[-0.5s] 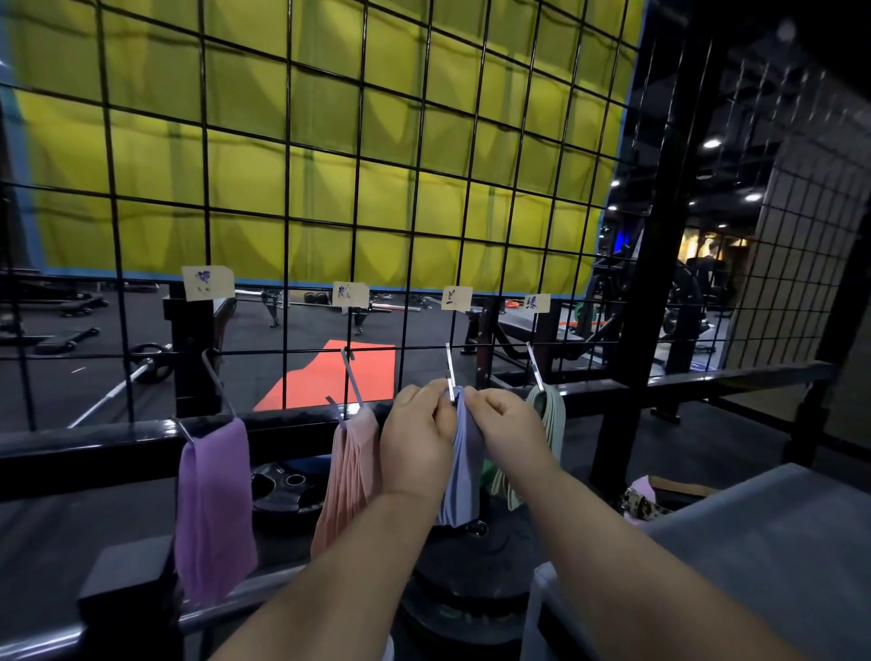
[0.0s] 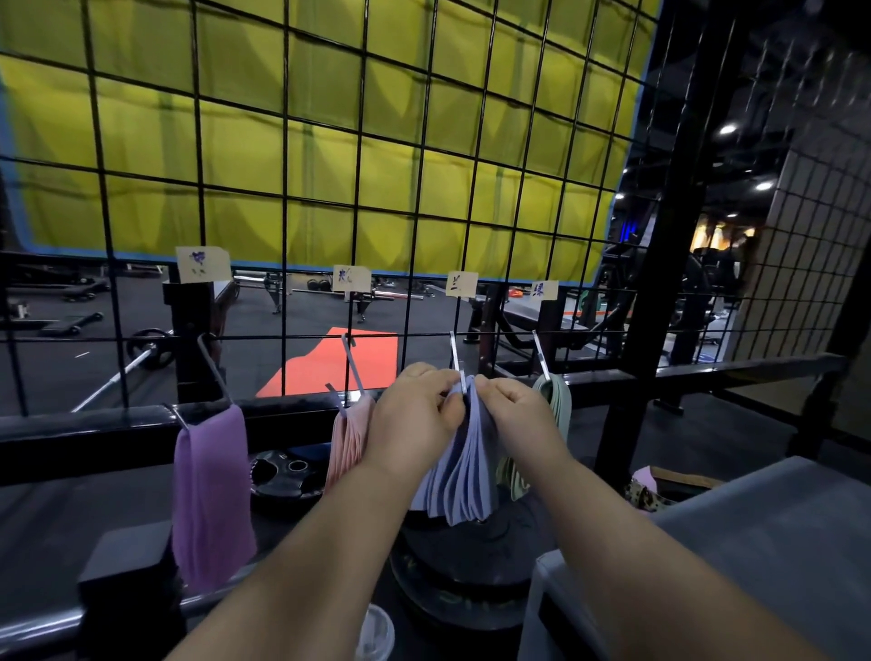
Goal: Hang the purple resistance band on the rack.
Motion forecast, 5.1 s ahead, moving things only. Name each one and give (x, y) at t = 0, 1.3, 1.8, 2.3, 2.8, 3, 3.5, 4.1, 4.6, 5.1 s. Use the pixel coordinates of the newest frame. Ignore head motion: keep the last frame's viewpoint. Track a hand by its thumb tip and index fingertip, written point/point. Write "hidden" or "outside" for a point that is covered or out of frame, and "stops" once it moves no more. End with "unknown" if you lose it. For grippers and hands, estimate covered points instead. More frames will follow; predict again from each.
bunch of blue resistance bands: (460, 457) (470, 458) (466, 459) (455, 443) (451, 436) (449, 437) (454, 430) (452, 434) (446, 447) (426, 454)
left hand: (453, 389)/(464, 376) (453, 380)/(461, 386) (447, 387)/(459, 379) (450, 427)/(438, 395) (439, 428)/(419, 394) (437, 442)/(419, 406) (438, 450)/(433, 404) (433, 453)/(432, 404) (417, 447)/(405, 404) (365, 419)/(360, 404)
right hand: (476, 377)/(462, 397) (474, 386)/(462, 403) (471, 397)/(457, 401) (467, 408)/(462, 380) (472, 409)/(468, 377) (468, 414)/(468, 379) (469, 423)/(466, 387) (469, 423)/(471, 389) (482, 411)/(485, 386) (431, 396)/(414, 394)

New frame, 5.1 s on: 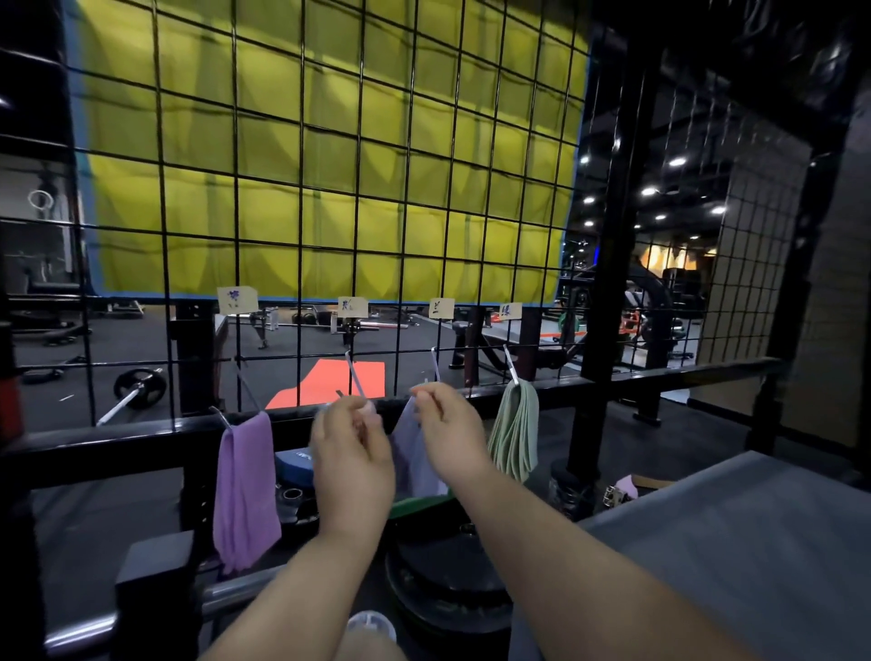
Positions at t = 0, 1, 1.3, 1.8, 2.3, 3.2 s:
bunch of pink resistance bands: (354, 471) (355, 476) (350, 474) (333, 467) stops
left hand: (370, 414)/(365, 404) (333, 411)/(351, 406) (331, 412)/(346, 404) (300, 413)/(309, 395) (211, 429)/(226, 416) (198, 421)/(213, 422)
right hand: (421, 397)/(407, 397) (365, 408)/(356, 405) (363, 411)/(354, 407) (354, 394)/(343, 398) (265, 417)/(247, 412) (242, 419)/(235, 418)

